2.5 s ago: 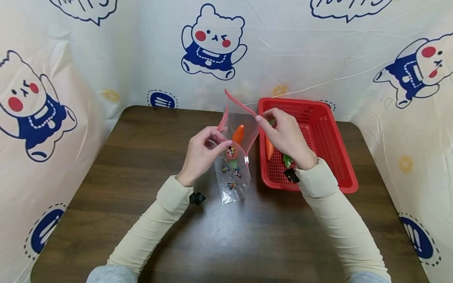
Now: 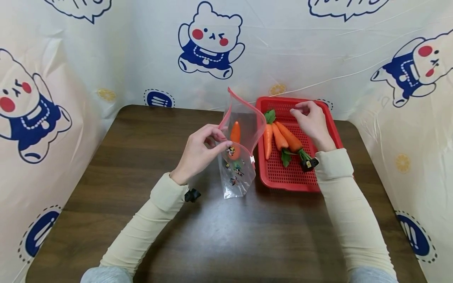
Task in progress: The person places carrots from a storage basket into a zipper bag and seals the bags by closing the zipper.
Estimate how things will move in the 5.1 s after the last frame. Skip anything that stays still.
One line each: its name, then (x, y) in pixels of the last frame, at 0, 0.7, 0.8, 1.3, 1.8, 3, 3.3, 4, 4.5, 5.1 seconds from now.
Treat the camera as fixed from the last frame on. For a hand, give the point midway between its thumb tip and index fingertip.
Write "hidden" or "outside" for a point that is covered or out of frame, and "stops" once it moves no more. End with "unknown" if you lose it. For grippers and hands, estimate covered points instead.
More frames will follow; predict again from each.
right hand: (288, 108) (288, 117) (287, 119) (286, 127) (285, 132) (283, 140) (283, 141) (287, 139) stops

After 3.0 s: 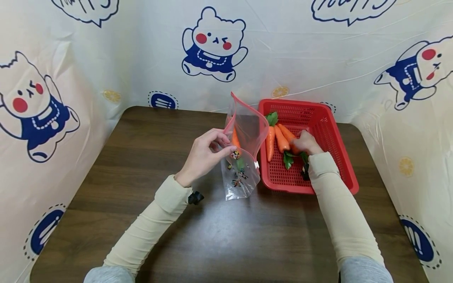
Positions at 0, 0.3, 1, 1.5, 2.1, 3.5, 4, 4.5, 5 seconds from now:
large orange carrot with short green stalks: (290, 138) (289, 137) (290, 138) (291, 137) (293, 138) (295, 130) (296, 127) (295, 123) (296, 121)
right hand: (285, 142) (285, 143) (289, 141) (288, 144) (290, 142) (294, 133) (293, 130) (293, 126) (294, 123)

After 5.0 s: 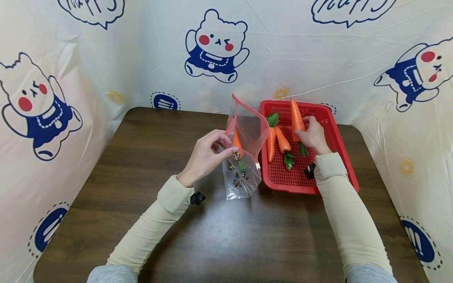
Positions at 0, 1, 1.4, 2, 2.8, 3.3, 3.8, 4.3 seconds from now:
large orange carrot with short green stalks: (297, 121) (298, 118) (299, 115) (299, 110) (298, 108) (298, 106) (301, 100) (305, 93)
right hand: (294, 124) (293, 121) (292, 119) (290, 115) (289, 113) (288, 110) (292, 105) (293, 99)

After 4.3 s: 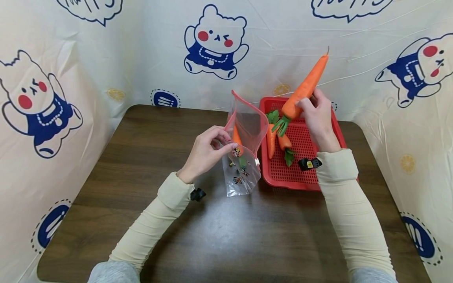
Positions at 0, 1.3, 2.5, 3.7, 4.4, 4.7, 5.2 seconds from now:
large orange carrot with short green stalks: (304, 90) (286, 83) (257, 103) (239, 149) stops
right hand: (293, 95) (272, 90) (250, 111) (276, 105) (281, 108) (280, 117) (278, 134)

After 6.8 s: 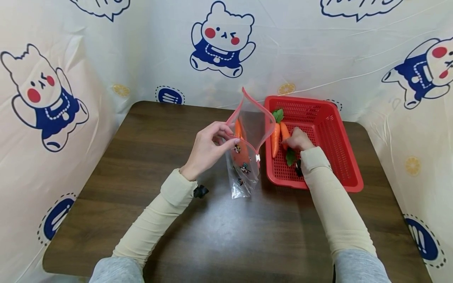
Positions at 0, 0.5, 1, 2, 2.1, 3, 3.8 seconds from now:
ridged orange carrot with green leaves: (285, 134) (287, 134) (294, 128) (316, 86) (321, 79) (310, 64) (270, 86)
right hand: (282, 141) (284, 139) (290, 130) (305, 96) (307, 91) (290, 76) (258, 98)

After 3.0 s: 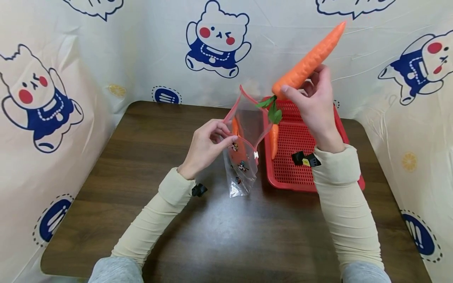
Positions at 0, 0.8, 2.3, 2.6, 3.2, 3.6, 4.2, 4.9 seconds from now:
ridged orange carrot with green leaves: (308, 63) (268, 86) (245, 133) (243, 133) (241, 133) (237, 132) stops
right hand: (287, 75) (255, 98) (274, 95) (279, 100) (278, 113) (274, 123) (272, 129) (271, 131)

